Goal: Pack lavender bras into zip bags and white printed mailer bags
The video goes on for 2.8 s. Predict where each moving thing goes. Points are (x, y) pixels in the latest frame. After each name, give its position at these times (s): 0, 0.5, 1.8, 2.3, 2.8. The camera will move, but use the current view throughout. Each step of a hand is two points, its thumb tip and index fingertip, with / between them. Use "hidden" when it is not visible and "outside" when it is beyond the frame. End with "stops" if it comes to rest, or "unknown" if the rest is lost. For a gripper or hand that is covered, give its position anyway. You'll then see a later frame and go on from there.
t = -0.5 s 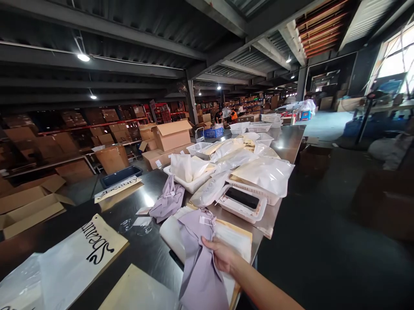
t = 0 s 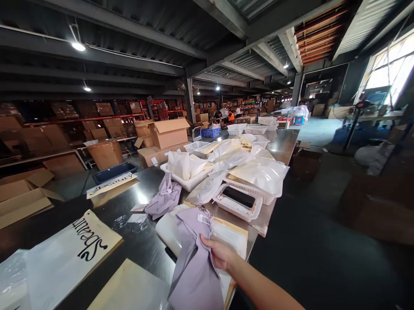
lavender bra: (195, 258) (203, 236) outside outside outside
frosted zip bag with cream backing: (133, 291) outside outside outside outside
right hand: (198, 235)/(194, 242) (197, 233)/(197, 236) outside unknown

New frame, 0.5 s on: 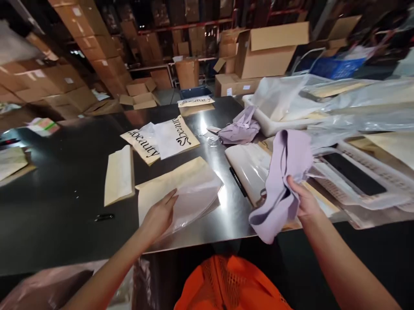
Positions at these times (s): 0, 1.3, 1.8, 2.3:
lavender bra: (283, 183) (243, 232) (223, 213) (207, 197)
frosted zip bag with cream backing: (180, 196) (187, 185) (206, 193) (195, 189)
left hand: (166, 208)/(178, 197) (197, 203)/(206, 176) (199, 231)/(211, 204) (187, 198)/(186, 181)
right hand: (279, 177)/(273, 179) (226, 207)/(235, 210) unknown

